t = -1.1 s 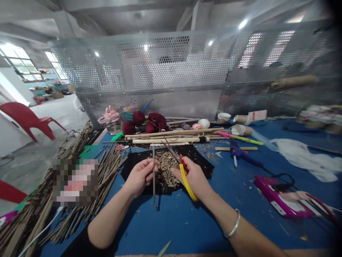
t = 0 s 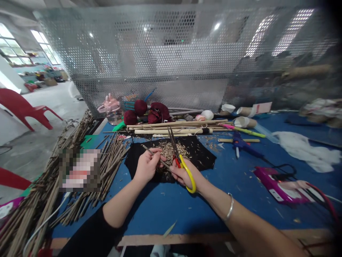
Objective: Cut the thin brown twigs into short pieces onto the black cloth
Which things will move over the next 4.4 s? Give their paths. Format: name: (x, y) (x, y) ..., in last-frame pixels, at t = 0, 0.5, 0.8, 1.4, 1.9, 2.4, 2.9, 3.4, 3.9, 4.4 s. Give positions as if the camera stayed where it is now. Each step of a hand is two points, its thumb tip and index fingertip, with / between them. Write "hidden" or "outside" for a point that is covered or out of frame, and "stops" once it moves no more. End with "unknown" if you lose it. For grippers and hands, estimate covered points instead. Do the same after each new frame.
scissors with yellow and red handles: (178, 158) (181, 158) (181, 158) (179, 159) (179, 159) (182, 157) (214, 140) (217, 144) (222, 158) (209, 145)
short brown twig: (162, 161) (121, 191) (119, 180) stops
thin brown twig: hidden hidden hidden hidden (104, 150) (93, 146) (178, 184) (162, 180) (195, 152) (196, 146)
thin brown twig piece: hidden hidden hidden hidden hidden hidden hidden hidden (168, 190) (180, 166)
left hand: (162, 151)/(161, 151) (129, 165)/(123, 179) (116, 162)/(112, 165) (114, 162)/(111, 163) (109, 155)/(109, 159) (105, 140)/(104, 141) (186, 175)/(185, 178) (174, 167)/(177, 173) (171, 157)/(174, 158) (166, 154)/(162, 157)
right hand: (168, 166)/(175, 168) (171, 163)/(176, 167) (171, 164)/(176, 167) (169, 167)/(176, 169) (170, 167)/(176, 169) (172, 166)/(179, 165) (195, 142)/(201, 146) (195, 145)/(200, 148) (192, 151)/(194, 151) (190, 147)/(191, 149)

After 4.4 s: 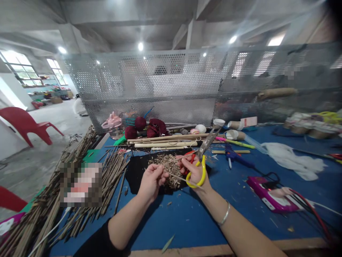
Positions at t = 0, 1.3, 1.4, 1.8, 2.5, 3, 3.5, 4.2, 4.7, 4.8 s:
scissors with yellow and red handles: (199, 156) (200, 154) (202, 153) (193, 155) (186, 162) (195, 159) (193, 155) (183, 163) (184, 161) (187, 160)
thin brown twig: (188, 157) (194, 160) (196, 158) (189, 162) (176, 165) (187, 161) (184, 159) (171, 173) (154, 170) (139, 167)
thin brown twig piece: (175, 176) hidden hidden hidden (163, 172) (149, 161) (155, 160) (151, 156) (150, 168) (136, 166)
left hand: (163, 165)/(159, 169) (173, 208)/(170, 200) (172, 210)/(170, 205) (157, 172)/(157, 174) (167, 174)/(167, 175) (159, 164)/(160, 165) (162, 166)/(164, 170) (157, 163)/(159, 169) (157, 181)/(148, 186) (144, 180)/(134, 185)
right hand: (183, 158)/(185, 160) (185, 162)/(190, 159) (189, 159)/(193, 157) (182, 164)/(185, 163) (172, 168)/(174, 167) (177, 163)/(179, 164) (180, 162)/(183, 162) (170, 171)/(176, 170) (172, 166)/(175, 170) (175, 164)/(176, 168)

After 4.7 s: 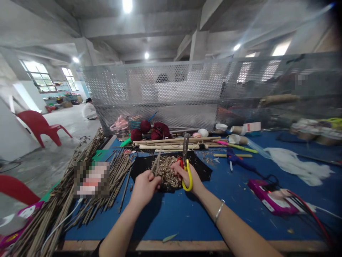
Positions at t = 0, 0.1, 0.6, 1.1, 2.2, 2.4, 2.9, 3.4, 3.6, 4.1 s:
scissors with yellow and red handles: (185, 160) (188, 159) (183, 161) (180, 153) (184, 161) (180, 163) (174, 167) (173, 169) stops
thin brown twig: (157, 168) (144, 165) (140, 161) (170, 185) (175, 195) (171, 191) stops
thin brown twig piece: (153, 166) (140, 165) (140, 168) (136, 175) stops
left hand: (160, 177)/(151, 181) (148, 177)/(139, 181) (140, 168)/(142, 178) (176, 170)/(176, 175) (176, 179)/(175, 184) (171, 172)/(170, 173) (170, 172)/(168, 171) stops
right hand: (174, 164)/(177, 168) (177, 162)/(178, 167) (175, 166)/(180, 168) (170, 158)/(176, 159) (173, 167)/(178, 166) (172, 172)/(177, 168) (167, 178)/(174, 172) (167, 178)/(176, 175) stops

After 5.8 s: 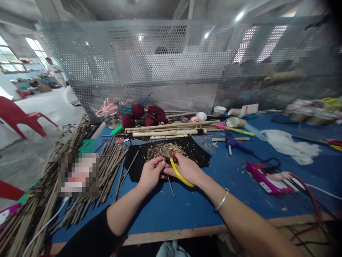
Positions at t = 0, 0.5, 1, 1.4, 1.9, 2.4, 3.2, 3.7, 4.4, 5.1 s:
right hand: (166, 171)/(174, 162) (165, 170)/(173, 160) (166, 170)/(174, 160) (166, 169)/(175, 163) (167, 167)/(176, 166) (166, 168)/(175, 162) (163, 165)/(172, 160) (162, 166)/(171, 155) (163, 164)/(173, 160) (162, 166)/(172, 159)

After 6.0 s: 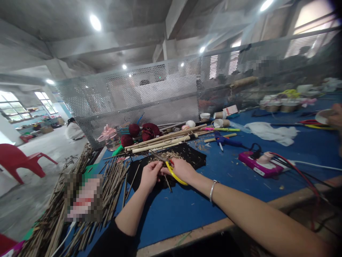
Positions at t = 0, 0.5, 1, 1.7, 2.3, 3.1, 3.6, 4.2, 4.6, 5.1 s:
thin brown twig: (167, 180) (166, 180) (166, 179) (165, 179) (163, 179) (163, 176) (163, 176) (160, 170) (161, 167) (162, 168)

